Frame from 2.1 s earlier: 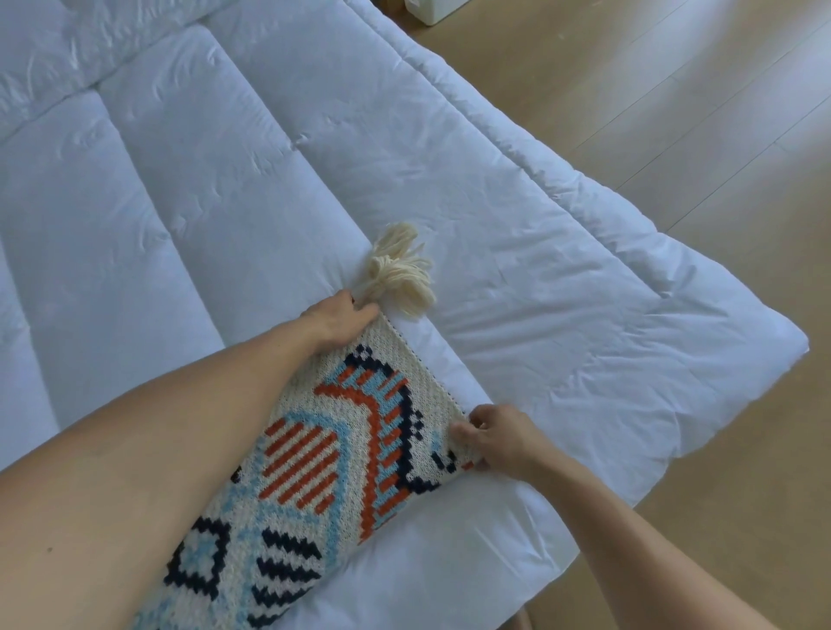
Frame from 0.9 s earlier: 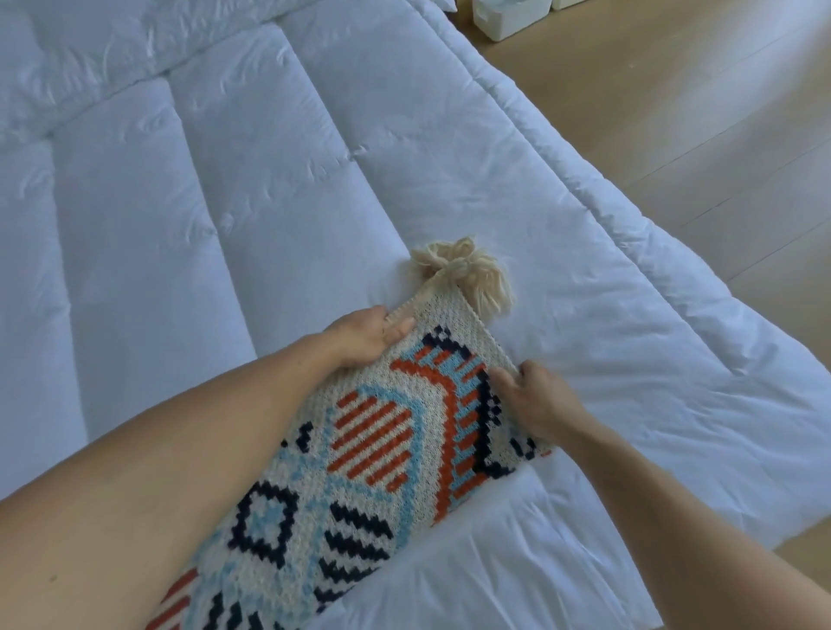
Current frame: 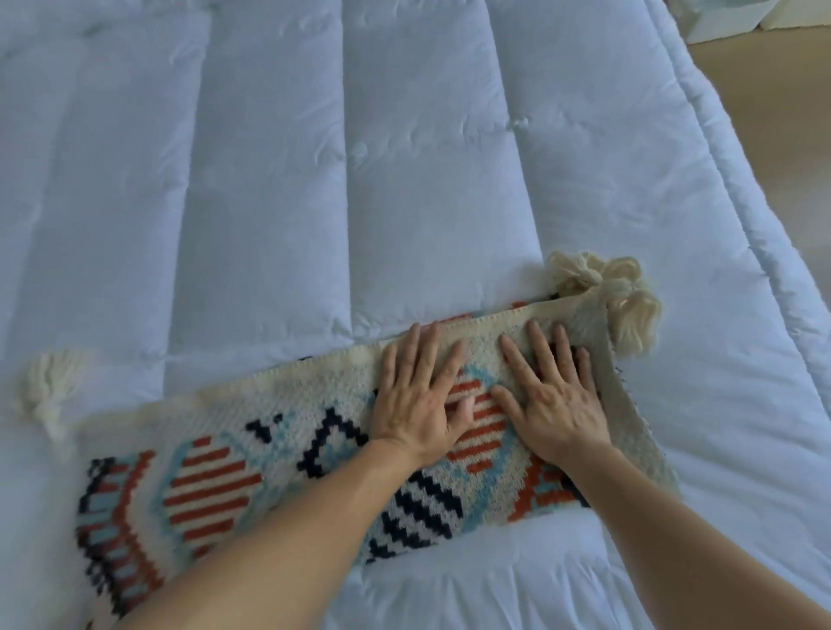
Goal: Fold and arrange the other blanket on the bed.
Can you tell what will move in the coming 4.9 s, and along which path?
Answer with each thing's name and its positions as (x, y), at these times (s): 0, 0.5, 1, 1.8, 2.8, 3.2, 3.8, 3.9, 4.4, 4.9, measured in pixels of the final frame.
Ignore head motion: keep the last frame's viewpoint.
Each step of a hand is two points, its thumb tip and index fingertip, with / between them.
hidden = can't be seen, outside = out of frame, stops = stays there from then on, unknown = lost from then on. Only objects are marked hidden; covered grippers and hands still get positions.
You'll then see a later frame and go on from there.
patterned knit blanket with tassels: (357, 455) (357, 455) (357, 455) (357, 455) (357, 455) (357, 455) (339, 462) (332, 463) (324, 478) (430, 445)
left hand: (467, 395)/(455, 338) (388, 439)/(365, 385) (378, 538)/(348, 424) (246, 468)/(226, 408) (168, 582)/(158, 486) (103, 520)/(77, 457) (93, 435)/(107, 426) (86, 433)/(100, 423) (101, 358)/(116, 355) (456, 284)/(446, 298)
right hand: (495, 383)/(509, 331) (410, 420)/(416, 359) (398, 501)/(394, 402) (297, 435)/(303, 367) (178, 606)/(191, 482) (167, 612)/(178, 487) (82, 618)/(87, 574) (71, 621)/(71, 587) (169, 588)/(163, 585) (526, 514)/(538, 505)

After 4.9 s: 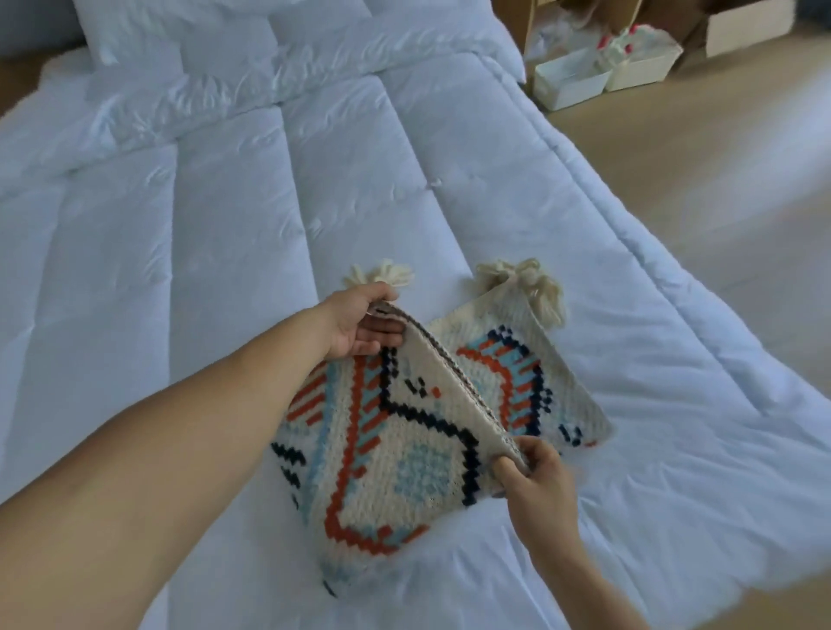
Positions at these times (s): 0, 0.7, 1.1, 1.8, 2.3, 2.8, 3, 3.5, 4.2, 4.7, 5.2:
patterned knit blanket with tassels: (409, 435) (465, 414) (460, 416) (461, 407) (461, 407) (461, 407) (461, 407) (461, 407) (456, 405) (460, 412) (454, 398)
left hand: (399, 299)/(394, 311) (510, 259)/(506, 273) (515, 306)/(496, 282) (459, 437)/(410, 374) (408, 383)/(366, 348) (445, 407)/(391, 362) (460, 462)/(401, 393) (461, 496)/(394, 414) (380, 405)/(335, 400) (385, 417)/(382, 417) (355, 391)/(353, 389)
right hand: (491, 462)/(499, 452) (597, 417)/(600, 416) (566, 384)/(578, 344) (481, 395)/(487, 338) (471, 330)/(468, 295) (455, 389)/(445, 340) (468, 413)/(456, 362) (468, 439)/(459, 372) (495, 358)/(535, 307) (502, 361)/(509, 342) (522, 332)/(537, 327)

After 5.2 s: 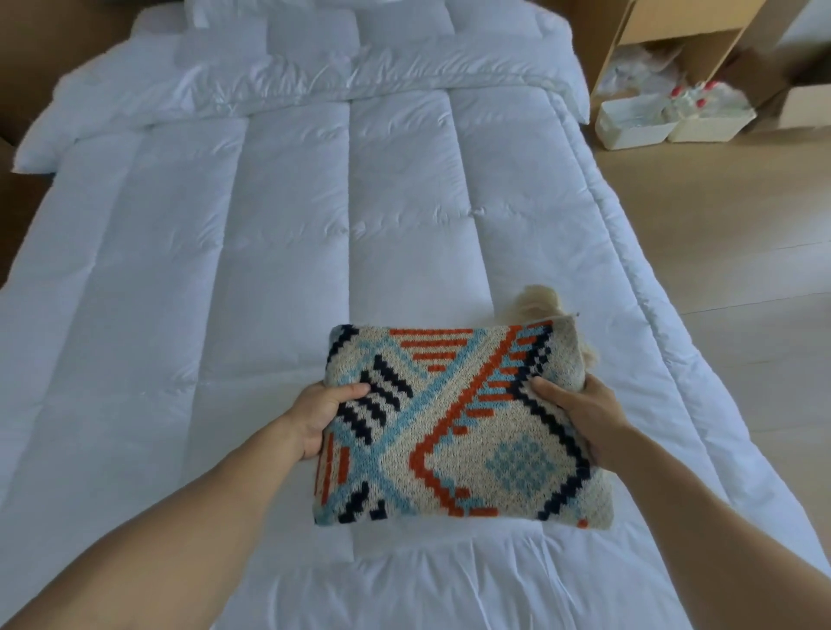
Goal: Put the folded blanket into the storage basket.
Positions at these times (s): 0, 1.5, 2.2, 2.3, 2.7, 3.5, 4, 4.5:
patterned knit blanket with tassels: (457, 422) hidden hidden hidden hidden hidden hidden outside

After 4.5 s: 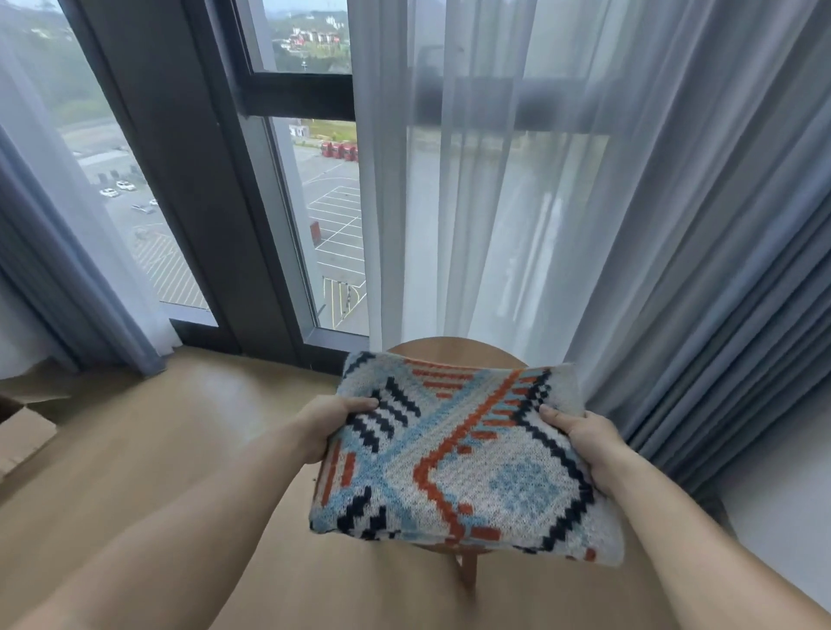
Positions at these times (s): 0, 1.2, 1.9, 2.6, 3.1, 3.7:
left hand: (381, 410)/(372, 417) (429, 411)/(413, 418) (450, 418)/(429, 390) (458, 447)/(446, 408) (460, 495)/(451, 431) (450, 428)/(431, 395)
right hand: (529, 409)/(545, 419) (528, 413)/(547, 426) (500, 422)/(524, 397) (495, 433)/(512, 402) (484, 494)/(491, 442) (494, 432)/(509, 400)

